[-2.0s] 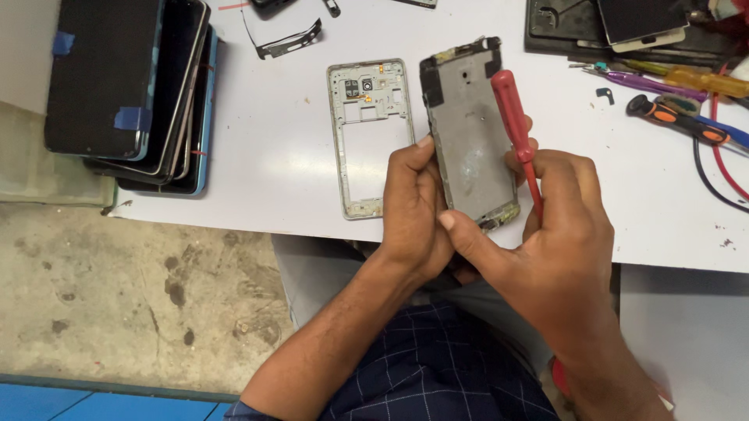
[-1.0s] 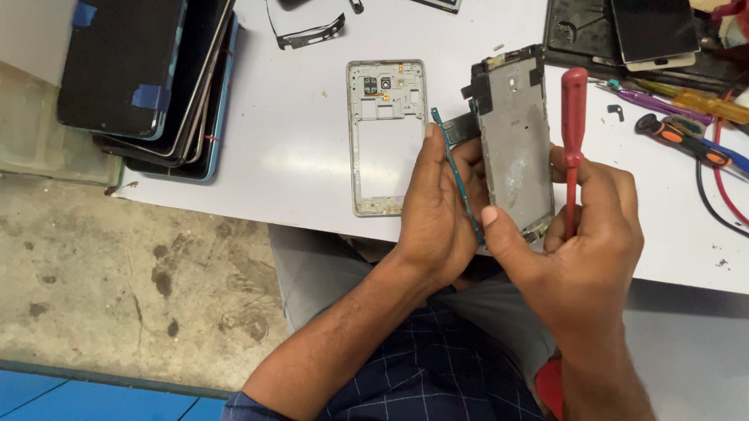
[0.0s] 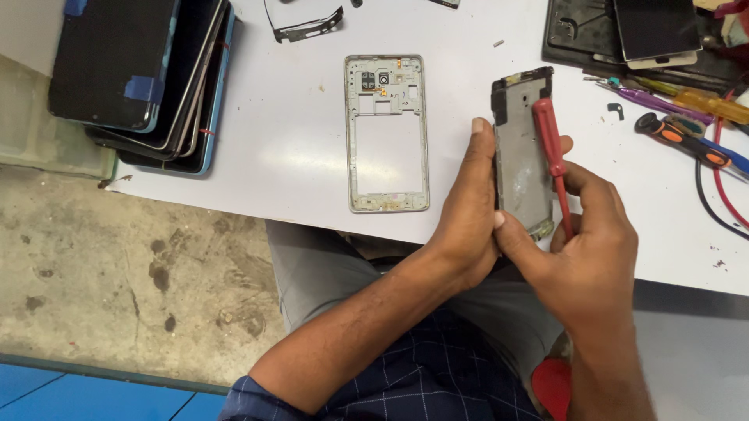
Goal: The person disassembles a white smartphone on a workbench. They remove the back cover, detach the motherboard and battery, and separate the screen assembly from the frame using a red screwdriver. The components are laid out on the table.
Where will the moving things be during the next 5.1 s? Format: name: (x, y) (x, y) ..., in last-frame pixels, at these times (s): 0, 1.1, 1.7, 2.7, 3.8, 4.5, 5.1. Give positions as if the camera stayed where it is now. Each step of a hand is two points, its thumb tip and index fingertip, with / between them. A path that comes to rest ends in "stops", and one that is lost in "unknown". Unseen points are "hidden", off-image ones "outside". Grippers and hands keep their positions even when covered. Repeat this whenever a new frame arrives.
grey and black phone screen assembly: (523, 154) (607, 150) (600, 160) (592, 140) stops
red screwdriver: (556, 167) (620, 149) (612, 164) (638, 126) (638, 135) stops
blue-green phone motherboard: hidden (500, 125) (466, 117) (484, 127) stops
white phone mid-frame: (387, 133) (387, 133) (387, 133) (387, 133) (471, 145) (520, 166) (529, 175)
left hand: (479, 134)/(547, 128) (469, 126)/(525, 132) (467, 129)/(472, 150) (347, 117)/(320, 117) (439, 163)/(432, 141) (511, 231)/(483, 189) (529, 260)/(503, 216)
right hand: (502, 216)/(557, 168) (602, 191)/(576, 176) (558, 208)/(628, 173) (646, 164)/(652, 154) (588, 124)/(576, 123) (561, 153)/(563, 154) (551, 153)/(555, 160)

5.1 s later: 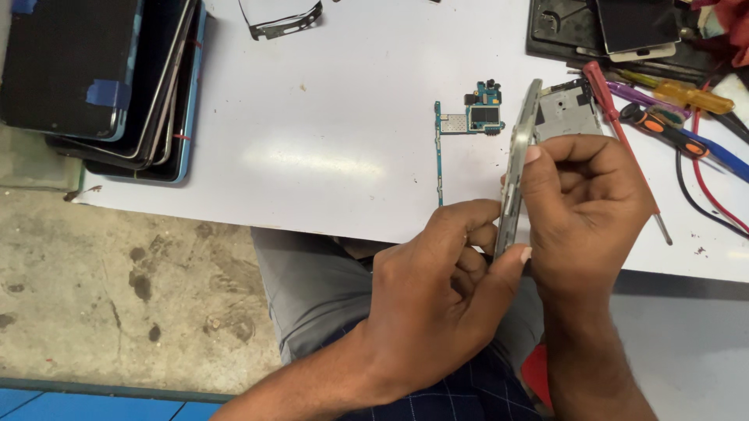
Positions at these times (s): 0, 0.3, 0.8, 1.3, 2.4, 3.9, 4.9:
white phone mid-frame: (516, 170) (518, 171) (470, 210) (446, 270) (423, 201) (455, 185) (498, 194)
tiny silver side button: hidden hidden hidden hidden hidden (593, 84) (552, 178)
left hand: (520, 254)/(492, 212) (519, 256)/(492, 215) (455, 236)/(431, 193) (373, 199)/(419, 150) (332, 170)/(358, 105) (368, 218)/(365, 106) (409, 228)/(407, 114)
right hand: (537, 146)/(541, 153) (538, 151)/(537, 154) (512, 166)/(512, 160) (444, 211)/(433, 208) (577, 79)/(580, 71) (626, 76)/(606, 82) (577, 172)/(571, 158)

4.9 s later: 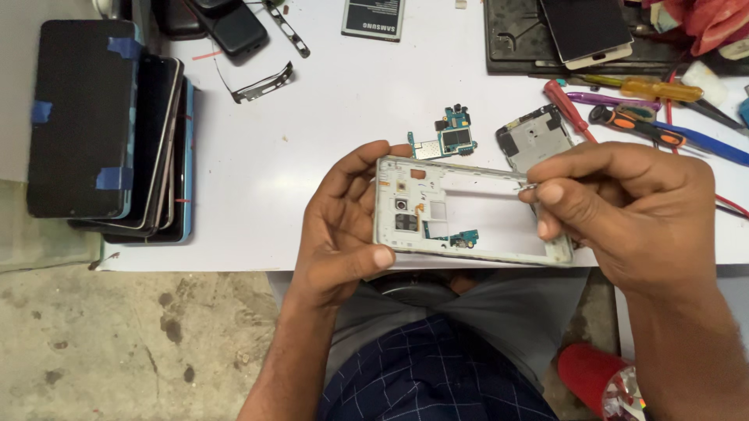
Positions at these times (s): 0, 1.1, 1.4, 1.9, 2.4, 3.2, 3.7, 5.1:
tiny silver side button: (528, 187) (464, 244) (444, 262) hidden hidden hidden hidden hidden
left hand: (394, 254)/(382, 146) (401, 274)/(391, 158) (403, 280)/(390, 161) (406, 280)/(387, 167) (409, 286)/(387, 169) (413, 282)/(380, 166) (417, 285)/(384, 169) (366, 287)/(362, 152)
right hand: (550, 179)/(543, 166) (482, 237)/(480, 224) (462, 266)/(452, 251) (472, 279)/(452, 267) (465, 280)/(455, 272) (461, 285)/(455, 266) (454, 283)/(445, 265) (492, 292)/(518, 160)

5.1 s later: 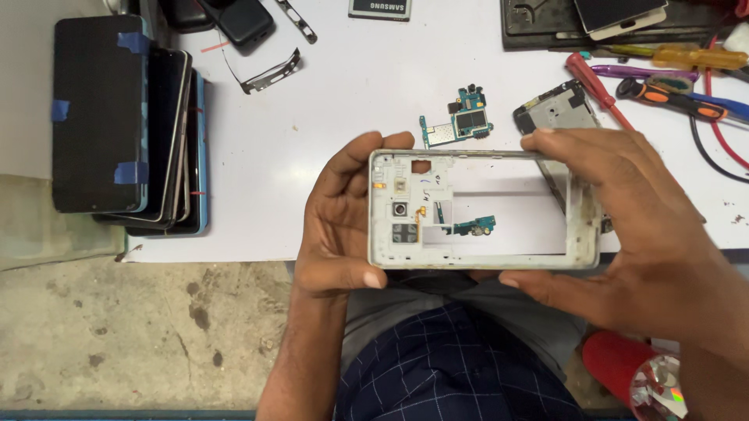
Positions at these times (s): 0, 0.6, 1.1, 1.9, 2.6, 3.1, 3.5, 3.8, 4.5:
blue-green phone motherboard: (456, 127) (456, 127) (456, 127) (456, 127) (456, 127) (456, 129) (457, 130) (461, 127) (426, 108)
white phone mid-frame: (485, 210) (379, 196) (339, 210) (315, 185) (332, 186) (328, 191) (333, 191) (336, 193) (405, 186)
left hand: (382, 276)/(375, 138) (383, 283)/(417, 145) (302, 277)/(383, 163) (252, 230)/(364, 157) (268, 222)/(379, 161) (262, 226)/(377, 170) (265, 223)/(377, 171) (268, 221)/(380, 174) (339, 196)/(442, 168)
right hand: (513, 279)/(540, 140) (391, 277)/(459, 151) (428, 291)/(502, 170) (565, 211)/(635, 150) (489, 253)/(490, 215) (486, 240)/(478, 218) (492, 242)/(486, 224) (500, 247)/(495, 225) (488, 275)/(486, 250)

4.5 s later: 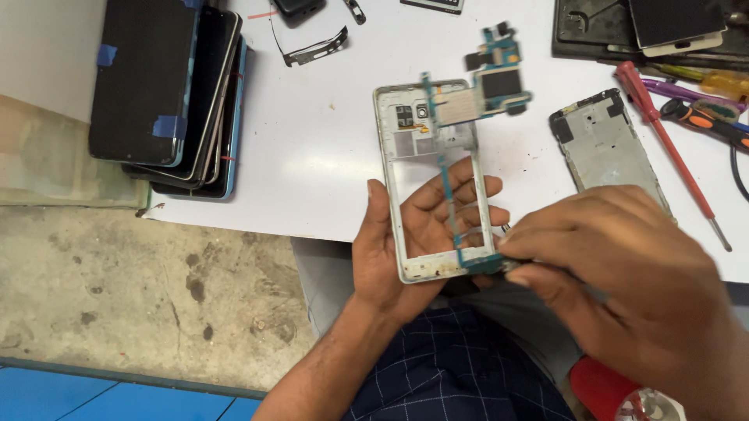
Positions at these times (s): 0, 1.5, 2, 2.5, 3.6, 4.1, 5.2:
grey and black phone screen assembly: (609, 152) (609, 152) (609, 152) (609, 152) (609, 152) (609, 152) (661, 168)
white phone mid-frame: (433, 181) (411, 183) (344, 184) (366, 183) (381, 157) (339, 127) (342, 126)
left hand: (366, 182)/(473, 168) (345, 187)/(447, 168) (278, 202)/(385, 162) (305, 199)/(409, 165) (348, 243)/(392, 209) (338, 229)/(329, 225) (445, 251)/(425, 232)
right hand: (511, 279)/(512, 254) (497, 281)/(498, 254) (497, 217)/(494, 197) (607, 205)/(653, 160) (402, 249)/(464, 167) (345, 217)/(397, 136) (717, 242)/(638, 188)

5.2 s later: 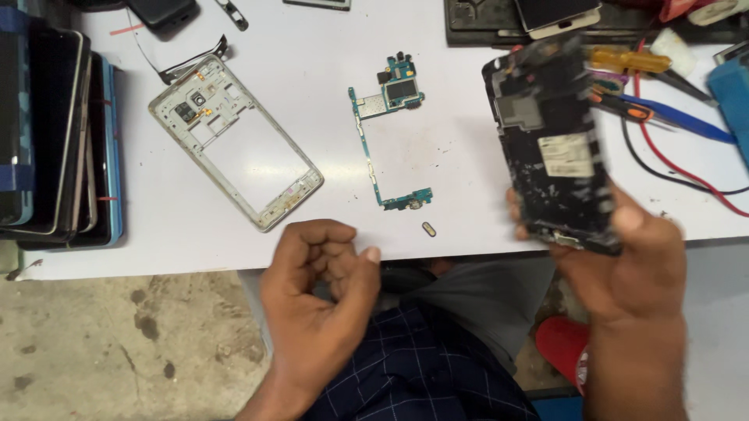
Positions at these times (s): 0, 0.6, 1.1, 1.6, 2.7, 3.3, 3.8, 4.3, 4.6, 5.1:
grey and black phone screen assembly: (552, 145) (511, 156) (327, 225) (295, 247) (439, 150) (459, 160) stops
blue-green phone motherboard: (386, 102) (386, 102) (386, 102) (382, 93) (468, 61) (480, 47) (486, 51) (399, 132) (393, 135) (400, 145)
left hand: (368, 255)/(346, 239) (431, 226)/(416, 180) (319, 258)/(334, 237) (295, 266)/(313, 244) (405, 190)/(397, 186) (435, 219)/(430, 217) (487, 158)/(477, 126) (398, 131)/(413, 125) (391, 145)/(404, 131) (388, 145)/(407, 143)
right hand: (608, 209)/(543, 164) (598, 203)/(498, 186) (374, 300)/(395, 217) (402, 160)/(410, 158) (527, 107)/(536, 111) (555, 88)/(560, 96) (574, 90)/(578, 100) (474, 193)/(481, 172) (500, 225)/(544, 140) (492, 224)/(524, 158)

